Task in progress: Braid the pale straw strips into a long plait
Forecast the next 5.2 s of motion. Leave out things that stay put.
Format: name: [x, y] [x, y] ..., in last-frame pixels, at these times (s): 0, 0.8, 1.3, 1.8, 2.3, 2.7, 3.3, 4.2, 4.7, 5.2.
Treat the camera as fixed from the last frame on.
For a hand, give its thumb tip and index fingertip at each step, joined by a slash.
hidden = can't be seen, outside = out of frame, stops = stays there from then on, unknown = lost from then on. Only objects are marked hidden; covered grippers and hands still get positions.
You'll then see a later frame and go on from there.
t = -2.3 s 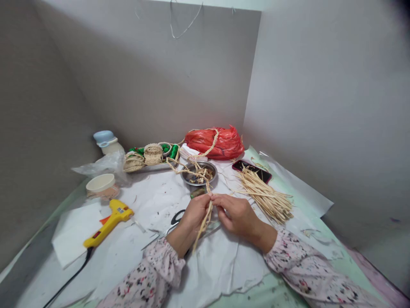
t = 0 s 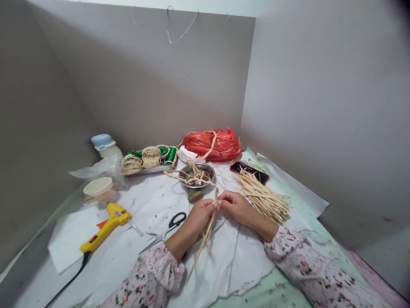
pale straw plait: [216, 192] [219, 191] [221, 189] [225, 186] [218, 189] [216, 190] [212, 192] [210, 190] stops
pale straw strip: hidden hidden hidden hidden hidden hidden hidden hidden [244, 182] [231, 197]
left hand: [220, 206]/[218, 212] [213, 203]/[214, 211] [219, 210]/[219, 216] [224, 213]/[222, 222] [219, 199]/[219, 208] [222, 199]/[219, 212] [214, 200]/[213, 211] [216, 196]/[214, 205] stops
right hand: [219, 203]/[218, 206] [220, 202]/[220, 207] [219, 198]/[219, 203] [223, 194]/[224, 199] [218, 200]/[224, 208] [216, 202]/[218, 208] [217, 201]/[216, 208] [214, 214]/[212, 217] [245, 193]/[241, 192] [233, 176]/[233, 179]

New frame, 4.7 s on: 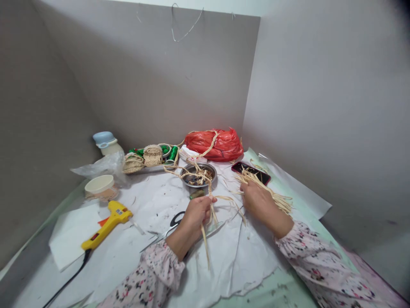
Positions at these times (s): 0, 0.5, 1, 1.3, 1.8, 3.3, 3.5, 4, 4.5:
pale straw plait: [209, 189] [211, 189] [209, 190] [208, 190] [212, 189] [211, 189] [214, 190] [218, 191] [219, 192]
pale straw strip: [246, 182] [234, 197] [225, 221] [221, 225] [224, 235] [221, 235] [214, 235] hidden hidden
left hand: [216, 196]/[216, 203] [217, 197]/[218, 203] [215, 198]/[211, 206] [214, 198]/[210, 205] [218, 198]/[216, 206] [218, 200]/[217, 208] [219, 201]/[216, 209] [219, 204]/[220, 211] [217, 205]/[216, 215]
right hand: [247, 193]/[243, 192] [236, 175]/[236, 179] [225, 222]/[220, 223] [222, 231]/[216, 233] [217, 208]/[215, 200] [220, 206]/[213, 201] [222, 203]/[216, 201] [221, 201]/[216, 207] [219, 203]/[216, 210]

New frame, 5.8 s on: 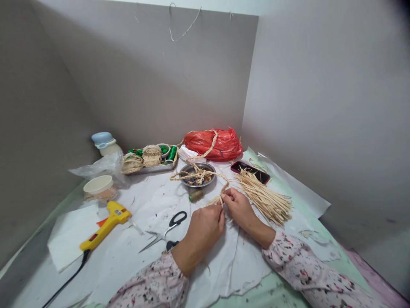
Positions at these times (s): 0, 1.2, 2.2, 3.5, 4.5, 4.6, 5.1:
pale straw plait: [225, 187] [222, 189] [212, 190] [217, 189] [197, 181] [194, 181] [199, 182]
left hand: [222, 213]/[222, 220] [219, 199]/[219, 210] [214, 199]/[208, 209] [218, 198]/[216, 206] [200, 185]/[199, 195] [198, 184]/[198, 194] [203, 186]/[202, 196]
right hand: [223, 196]/[222, 199] [220, 200]/[221, 205] [214, 211]/[214, 214] [217, 200]/[216, 207] [239, 176]/[240, 170] [235, 178]/[239, 172] [247, 210]/[248, 216]

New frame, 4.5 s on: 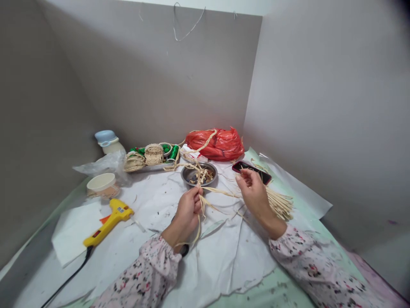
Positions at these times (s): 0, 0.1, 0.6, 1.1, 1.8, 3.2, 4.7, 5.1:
pale straw plait: [199, 180] [197, 179] [201, 180] [207, 182] [207, 184] [219, 187] stops
left hand: [202, 184]/[201, 194] [200, 183]/[200, 192] [205, 184]/[204, 194] [212, 189]/[215, 196] [213, 189]/[213, 197] [222, 198]/[220, 207] [220, 198]/[217, 207] [219, 200]/[218, 208]
right hand: [241, 176]/[242, 170] [237, 178]/[241, 171] [248, 209]/[249, 215] [227, 192]/[225, 186] [220, 204]/[217, 201] [223, 199]/[220, 200] stops

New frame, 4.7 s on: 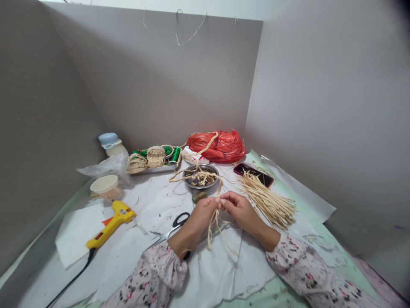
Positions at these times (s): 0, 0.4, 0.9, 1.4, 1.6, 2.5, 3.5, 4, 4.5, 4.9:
pale straw plait: [220, 189] [220, 190] [222, 189] [222, 191] [222, 191] [228, 185] [222, 189] [221, 189] [213, 190] [209, 187]
left hand: [222, 201]/[219, 210] [221, 203]/[220, 211] [221, 202]/[219, 212] [219, 203]/[221, 209] [217, 203]/[218, 209] [224, 212]/[224, 219] [223, 201]/[222, 212] [219, 201]/[218, 212] [217, 200]/[212, 208] [213, 194]/[211, 202]
right hand: [221, 202]/[219, 204] [221, 202]/[220, 205] [222, 203]/[220, 204] [224, 205]/[222, 206] [224, 205]/[222, 206] [226, 196]/[226, 199] [223, 203]/[223, 205] [223, 201]/[219, 207] [218, 214]/[217, 216] [216, 220]/[218, 224]

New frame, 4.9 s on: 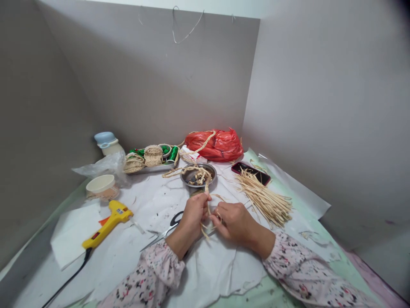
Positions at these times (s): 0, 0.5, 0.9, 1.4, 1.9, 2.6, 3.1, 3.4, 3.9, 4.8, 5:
pale straw strip: hidden [250, 186] [237, 185] [213, 211] [215, 226] [216, 229] [217, 231] [225, 230] [229, 231] hidden hidden
left hand: [211, 192]/[209, 200] [215, 192]/[214, 201] [215, 195]/[215, 202] [215, 197]/[213, 204] [215, 197]/[215, 203] [217, 197]/[216, 203] [220, 196]/[217, 204] [220, 196]/[216, 205] [220, 197]/[217, 207] [217, 194]/[215, 204] [218, 195]/[216, 204]
right hand: [213, 218]/[215, 221] [257, 197]/[252, 198] [237, 175]/[238, 179] [224, 210]/[219, 206] [223, 215]/[214, 214] [223, 198]/[218, 195] [220, 199]/[216, 200] [221, 198]/[219, 198] [222, 200]/[218, 200] [220, 203]/[217, 198] [220, 201]/[217, 197]

